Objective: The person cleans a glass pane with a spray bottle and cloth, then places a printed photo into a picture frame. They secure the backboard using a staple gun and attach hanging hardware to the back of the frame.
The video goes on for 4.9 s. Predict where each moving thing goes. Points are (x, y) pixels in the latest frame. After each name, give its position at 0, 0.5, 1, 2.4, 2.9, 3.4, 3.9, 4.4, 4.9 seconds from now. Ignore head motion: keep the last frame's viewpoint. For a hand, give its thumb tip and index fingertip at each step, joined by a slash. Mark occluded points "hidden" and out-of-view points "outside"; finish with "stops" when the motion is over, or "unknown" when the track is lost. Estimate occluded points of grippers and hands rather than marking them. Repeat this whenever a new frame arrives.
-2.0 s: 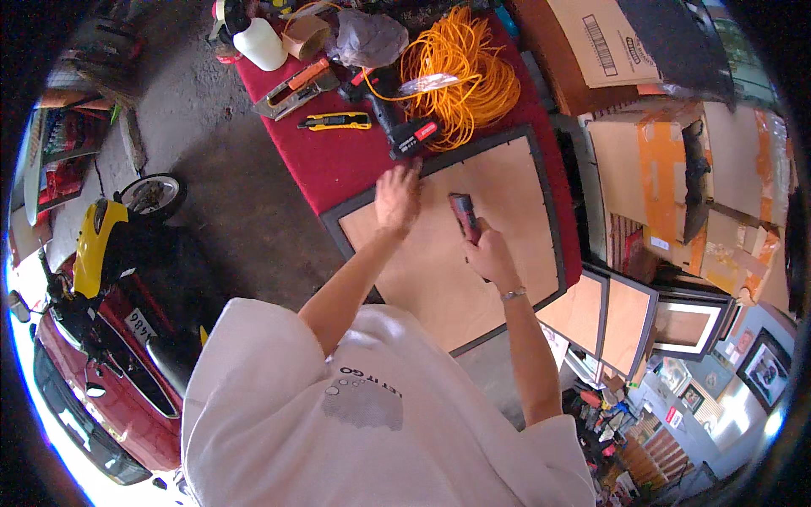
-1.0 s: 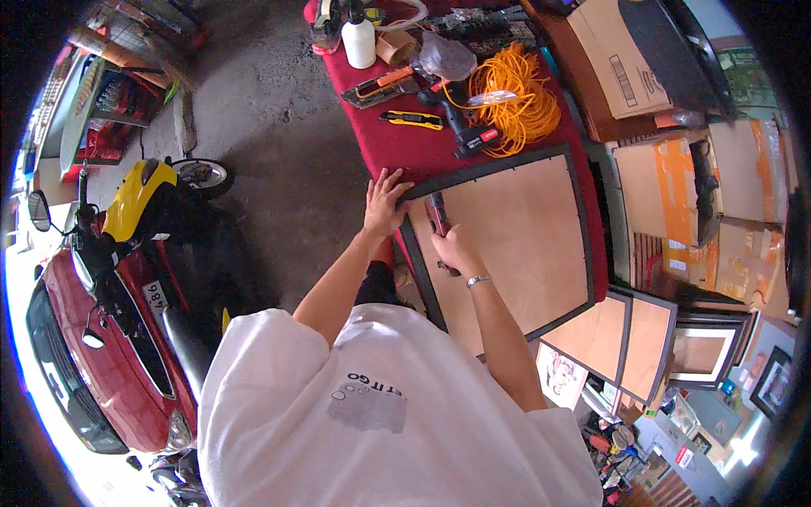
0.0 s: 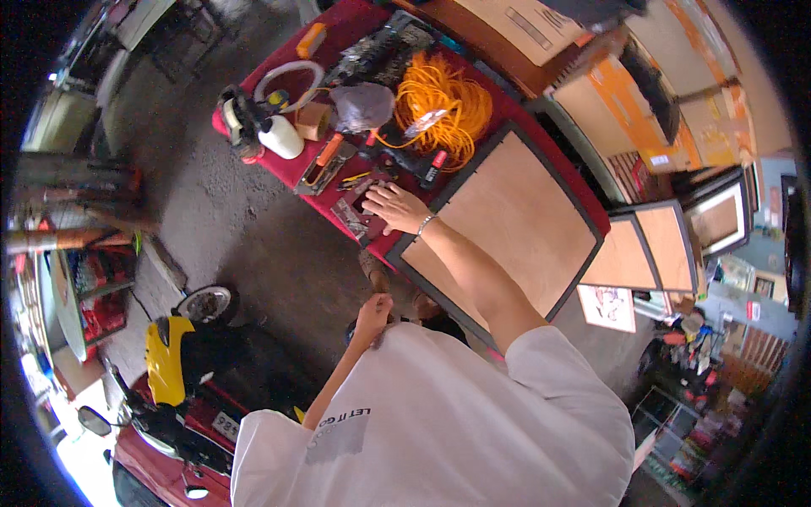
dark red staple gun (point driver): (364, 209) (395, 204) (395, 204) (395, 204) (395, 204) (360, 212) (408, 214) (547, 174) (535, 154)
black picture frame with plywood backboard: (502, 233) (505, 236) (499, 247) (509, 250) (505, 243) stops
left hand: (391, 299)/(388, 296) (458, 317)/(443, 319) (451, 323)/(436, 321) (554, 201)/(558, 182) (526, 255)/(532, 242) (327, 308)/(327, 306) (423, 278)/(423, 269) (494, 161)/(488, 139) (495, 163)/(491, 141)
right hand: (387, 233)/(366, 202) (553, 186)/(572, 176) (548, 201)/(563, 193) (459, 328)/(442, 329) (452, 320)/(450, 317) (365, 211)/(359, 205) (412, 235)/(407, 216) (540, 181)/(543, 187) (530, 164)/(539, 172)

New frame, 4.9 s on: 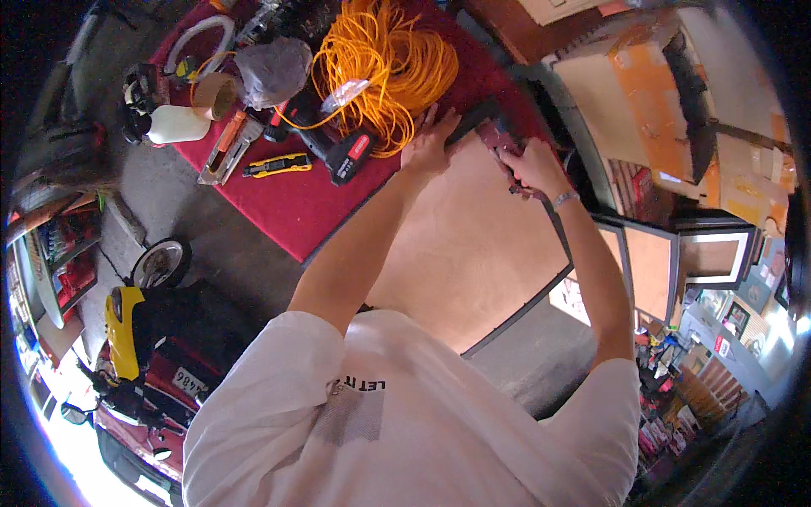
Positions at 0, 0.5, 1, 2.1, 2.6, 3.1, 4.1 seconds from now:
dark red staple gun (point driver): (507, 152) (456, 199) (444, 228) (348, 284) (439, 324) (480, 319) (534, 270)
left hand: (457, 145)/(456, 115) (407, 188)/(404, 157) (401, 198)/(396, 169) (330, 262)/(327, 236) (319, 263)/(322, 248) (509, 227)/(523, 212) (522, 194)/(535, 186)
right hand: (501, 157)/(512, 168) (460, 205)/(466, 205) (447, 231)/(451, 225) (353, 284)/(373, 278) (425, 325)/(432, 316) (468, 311)/(461, 312) (523, 265)/(519, 265)

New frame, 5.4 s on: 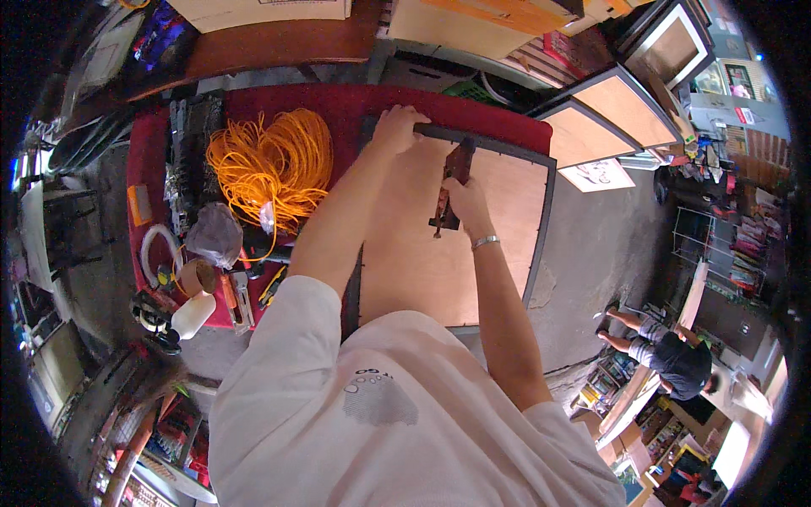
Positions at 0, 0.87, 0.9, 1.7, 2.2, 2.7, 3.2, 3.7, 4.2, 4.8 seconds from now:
dark red staple gun (point driver): (452, 184) (419, 297) (406, 285) (295, 308) (294, 297) stops
roll of brown packing tape: (196, 276) (196, 276) (196, 276) (204, 264) (183, 282) (295, 350) (300, 352) (440, 382) (491, 360) (511, 362)
yellow and black utility knife: (272, 286) (272, 286) (272, 286) (272, 286) (302, 266) (338, 244) (377, 219) (440, 255) stops
left hand: (418, 139)/(425, 124) (441, 196)/(439, 165) (436, 236)/(437, 208) (225, 271)/(200, 260) (196, 289)/(171, 281) (286, 368)/(288, 360) (291, 372)/(279, 356) (417, 382)/(435, 341) (481, 324)/(478, 320) (541, 184)/(533, 179)
right hand: (446, 180)/(445, 187) (418, 261)/(420, 249) (412, 271)/(417, 256) (318, 331)/(301, 304) (294, 278)/(293, 269) (281, 266)/(284, 260) (378, 245)/(380, 235) (450, 393)/(441, 368) (482, 380)/(489, 371) (502, 370)/(505, 373)

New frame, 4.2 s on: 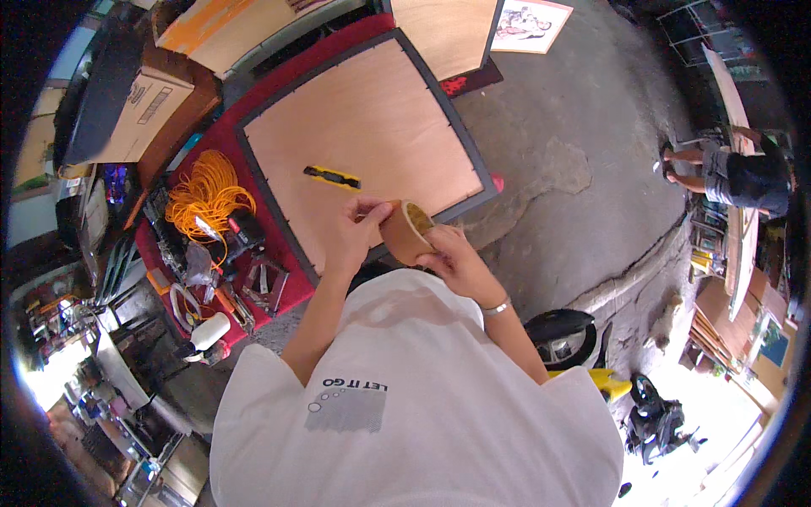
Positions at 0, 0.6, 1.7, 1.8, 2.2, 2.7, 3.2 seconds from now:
roll of brown packing tape: (408, 232) (497, 236) (498, 191) (497, 190) (496, 189) (484, 196) (496, 226)
left hand: (384, 204)/(383, 203) (371, 57)/(364, 60) (393, 34)/(385, 36) (394, 34)/(384, 36) (393, 35)/(381, 34) (401, 44)/(404, 31) (390, 39)/(397, 27)
right hand: (416, 262)/(424, 249) (491, 250)/(504, 253) (495, 198)/(502, 207) (494, 198)/(502, 207) (492, 196)/(500, 207) (481, 200)/(491, 210) (494, 231)/(503, 246)

